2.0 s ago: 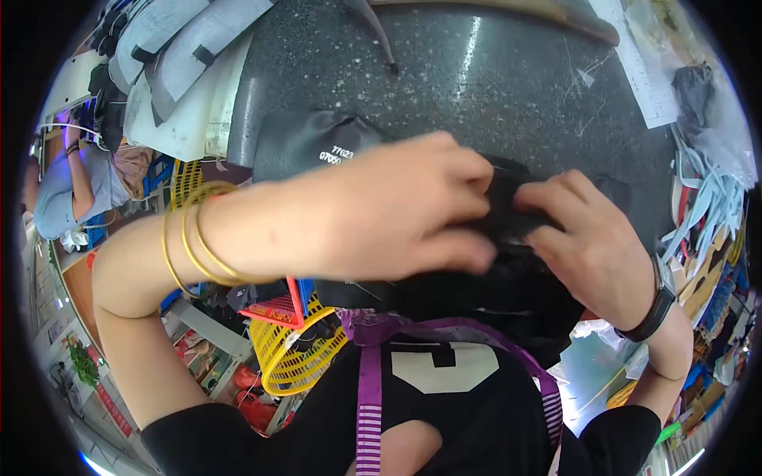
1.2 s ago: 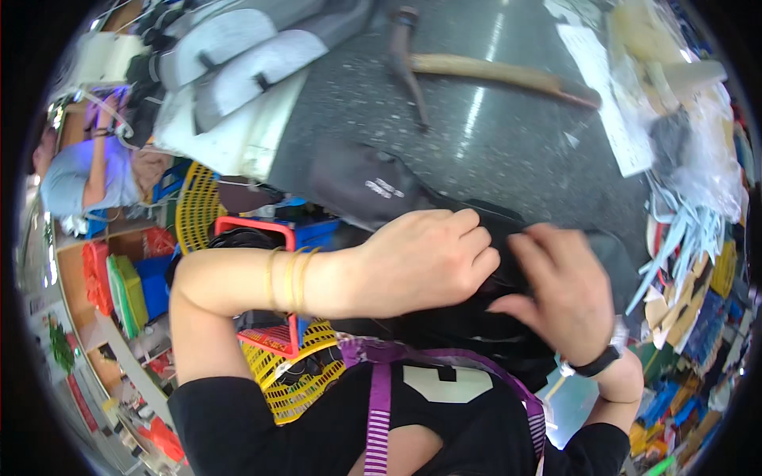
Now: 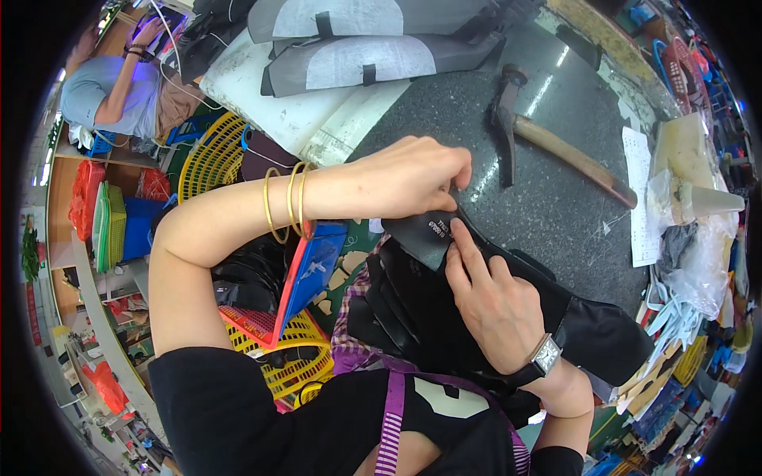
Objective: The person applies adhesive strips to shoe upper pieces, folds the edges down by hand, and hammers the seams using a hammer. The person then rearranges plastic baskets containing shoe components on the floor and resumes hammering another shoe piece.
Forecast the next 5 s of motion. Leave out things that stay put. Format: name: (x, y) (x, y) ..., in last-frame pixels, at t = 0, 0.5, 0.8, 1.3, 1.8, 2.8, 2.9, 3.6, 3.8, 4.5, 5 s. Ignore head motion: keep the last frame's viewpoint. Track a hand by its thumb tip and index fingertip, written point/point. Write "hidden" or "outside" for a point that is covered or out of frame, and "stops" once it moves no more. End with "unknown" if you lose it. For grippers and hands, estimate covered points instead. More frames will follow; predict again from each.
wooden-handled hammer: (548, 140) (548, 140) (548, 140) (548, 140) (548, 140) (548, 140) (548, 140) (603, 328) (588, 340) (608, 317) (597, 315)
black and grey shoe upper: (518, 280) (507, 275) (499, 265) (507, 283) (503, 282) (472, 352) stops
black and grey shoe upper: (363, 62) (363, 62) (363, 62) (363, 62) (363, 62) (413, 75) (389, 227) (449, 275) (446, 275) (437, 269) (455, 306)
left hand: (453, 205)/(450, 185) (429, 298)/(439, 275) (462, 255)/(478, 242) (434, 279)/(482, 256) (413, 280)/(445, 276) (375, 117)/(371, 83) (341, 196)/(363, 157) (499, 266)/(519, 251) (531, 267)/(544, 256) (532, 260)/(545, 256) (496, 268)/(521, 264)
right hand: (472, 288)/(459, 256) (492, 321)/(493, 288) (494, 311)/(502, 282) (505, 324)/(508, 321) (506, 338)/(503, 304) (407, 2)/(426, 14) (457, 24)/(451, 18) (589, 330)/(595, 297) (578, 338)/(583, 307) (589, 314)/(593, 296) (588, 302)/(594, 283)

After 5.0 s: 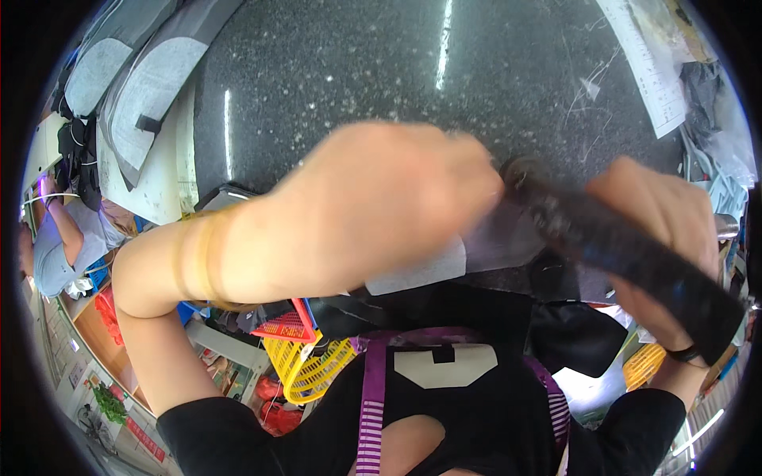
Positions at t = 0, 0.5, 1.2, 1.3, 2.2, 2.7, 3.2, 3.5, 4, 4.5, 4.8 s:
wooden-handled hammer: (619, 250) (585, 243) (496, 294) (495, 326) (617, 223) (523, 244) (487, 233) (456, 204) outside outside outside
black and grey shoe upper: (417, 268) (407, 254) (430, 254) (401, 256) (521, 210) (480, 228) (471, 226) (481, 219) (477, 188) (511, 155) (436, 168)
small black fabric scrap: hidden hidden hidden hidden (557, 294) (557, 294) (557, 294) (557, 294) (557, 294) (552, 288) (717, 156)
left hand: (431, 219)/(470, 195) (383, 238)/(418, 216) (369, 254)/(382, 240) (336, 239)/(345, 223) (422, 171)/(437, 154) (352, 183)/(372, 164) (337, 189)/(347, 167) (333, 219)/(357, 177) (346, 180)/(356, 151) (460, 182)/(520, 157) (406, 235)/(451, 216)
right hand: (598, 236)/(603, 198) (558, 256)/(566, 225) (504, 310)/(506, 268) (478, 295)/(481, 261) (584, 194)/(586, 175) (517, 216)/(505, 178) (502, 212)/(491, 183) (499, 158)/(485, 127) outside (558, 300)/(562, 290) (696, 168)/(707, 145)

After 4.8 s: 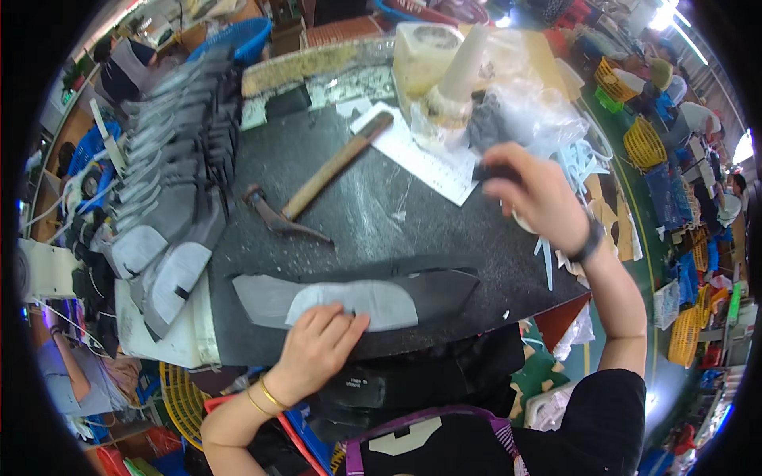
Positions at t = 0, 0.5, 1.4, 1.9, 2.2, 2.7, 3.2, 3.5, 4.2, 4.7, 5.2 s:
black and grey shoe upper: (354, 300) (379, 261) (212, 195) (383, 285) (383, 280) (386, 305) (387, 310) (384, 307) (369, 323) (373, 312) (375, 305)
light blue adhesive strip: hidden hidden hidden (579, 48) (475, 253) (431, 290) (391, 299) (317, 255) (370, 327) (381, 317) (384, 310)
left hand: (347, 339)/(363, 317) (360, 323)/(376, 297) (262, 270)/(246, 253) (407, 310)/(407, 270) (390, 333)/(411, 307) (345, 339)/(348, 312) (369, 354)/(350, 317) (365, 356)/(345, 315) (359, 364)/(339, 324) (355, 370)/(340, 328) (376, 368)/(359, 319)
right hand: (492, 195)/(491, 174) (532, 94)/(532, 81) (591, 132)/(597, 135) (594, 50)/(588, 49) (429, 229)/(415, 218) (361, 280)/(370, 282) (345, 301)/(339, 289) (309, 277)/(311, 285) (336, 310)/(352, 321) (410, 327)/(418, 320) (400, 308)/(422, 308)

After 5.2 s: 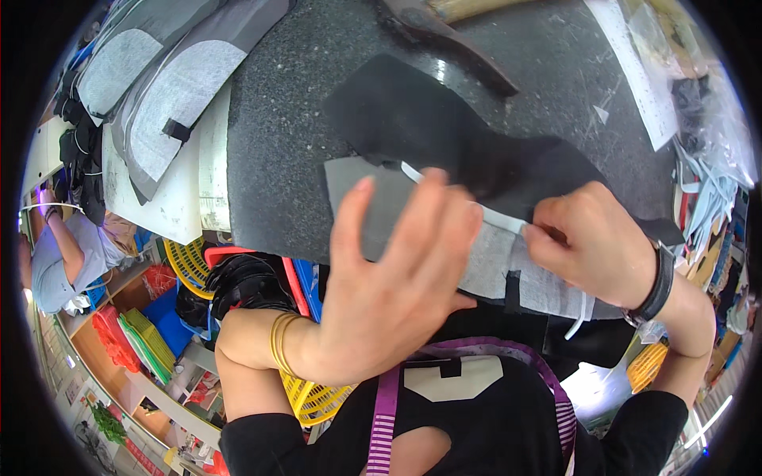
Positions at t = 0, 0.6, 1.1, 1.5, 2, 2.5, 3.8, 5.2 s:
black and grey shoe upper: (494, 208) (486, 213) (472, 219) (469, 216) (511, 218) (522, 244) (466, 267) (502, 253)
light blue adhesive strip: (506, 221) (488, 228) (481, 233) (473, 232) (477, 229) (458, 211) hidden hidden
left hand: (461, 295)/(467, 222) (494, 303)/(507, 278) (521, 314)/(537, 273) (536, 303)/(566, 276) (544, 294)/(568, 282) (479, 299)/(503, 271) (357, 197)/(351, 151) (503, 232)/(488, 209)
right hand: (533, 233)/(554, 242) (571, 290)/(597, 287) (598, 265)/(607, 269) (611, 230)/(636, 227) (616, 249)/(623, 219) (597, 289)/(601, 279) (485, 286)/(478, 274) (536, 286)/(528, 242)

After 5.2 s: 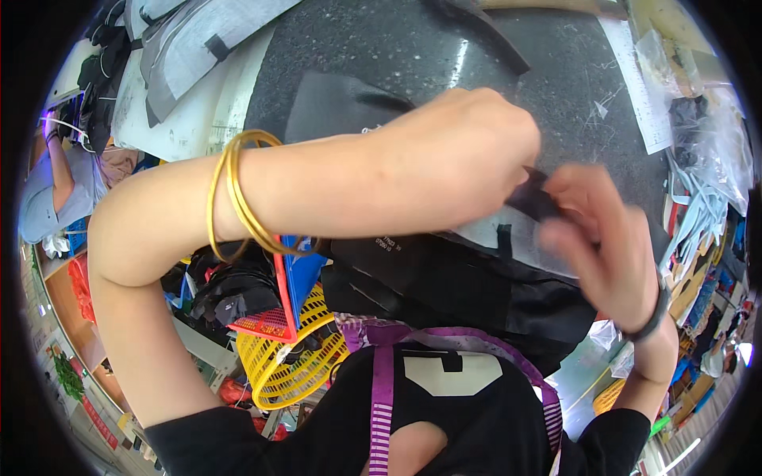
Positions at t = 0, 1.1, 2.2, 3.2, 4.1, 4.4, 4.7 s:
wooden-handled hammer: (506, 10) (506, 10) (608, 15) (640, 192) (620, 179) (604, 204) (582, 204)
black and grey shoe upper: (506, 214) (445, 278) stops
black and grey shoe upper: (208, 33) (208, 33) (420, 237) (410, 214) (433, 224) (417, 215) (470, 222)
left hand: (508, 196)/(497, 176) (412, 321)/(431, 311) (477, 237)/(468, 198) (504, 160)/(525, 147) (431, 189)/(460, 172) (407, 188)/(446, 168) (399, 217)/(431, 197)
right hand: (534, 257)/(533, 206) (535, 334)/(517, 317) (542, 69)/(545, 36) (614, 204)/(614, 183) (582, 195)/(584, 169) (577, 219)/(569, 188) (550, 221)/(564, 192)

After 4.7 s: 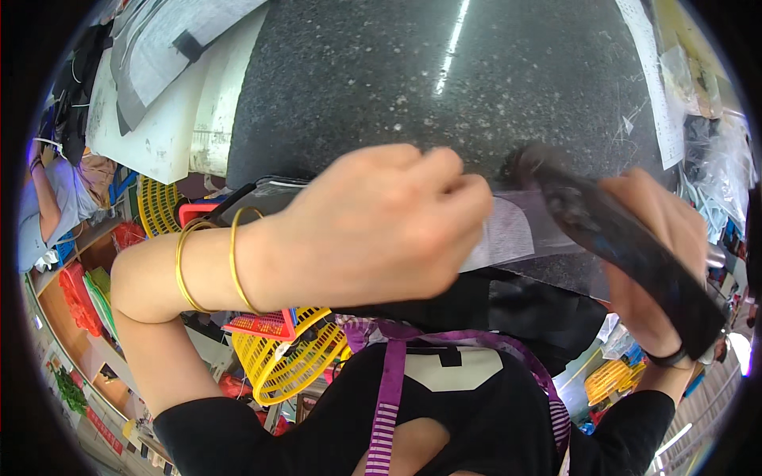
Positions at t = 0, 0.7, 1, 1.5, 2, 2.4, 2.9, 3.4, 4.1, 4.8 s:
wooden-handled hammer: (625, 244) (497, 302) (655, 215) (653, 245) (624, 228) (624, 218) (619, 184) (585, 97) (626, 76) (626, 76)
black and grey shoe upper: (494, 236) (411, 253) (556, 229) (543, 230) (536, 221) (537, 222) (538, 216) (552, 216) (490, 106) (562, 164)
left hand: (422, 233)/(457, 212) (386, 254)/(384, 235) (529, 197)/(536, 183) (471, 176)/(505, 166) (477, 163)/(468, 122) (437, 153)/(474, 127) (424, 156)/(451, 125) (447, 167)/(446, 139) (446, 195)/(546, 183) (548, 288)/(594, 261)
right hand: (587, 250)/(602, 220) (517, 302)/(512, 274) (643, 235)/(644, 220) (618, 229)/(623, 212) (597, 218)/(600, 192) (597, 201)/(600, 182) (584, 176)/(583, 155) (578, 97)/(576, 76) (651, 222)/(654, 207) unknown

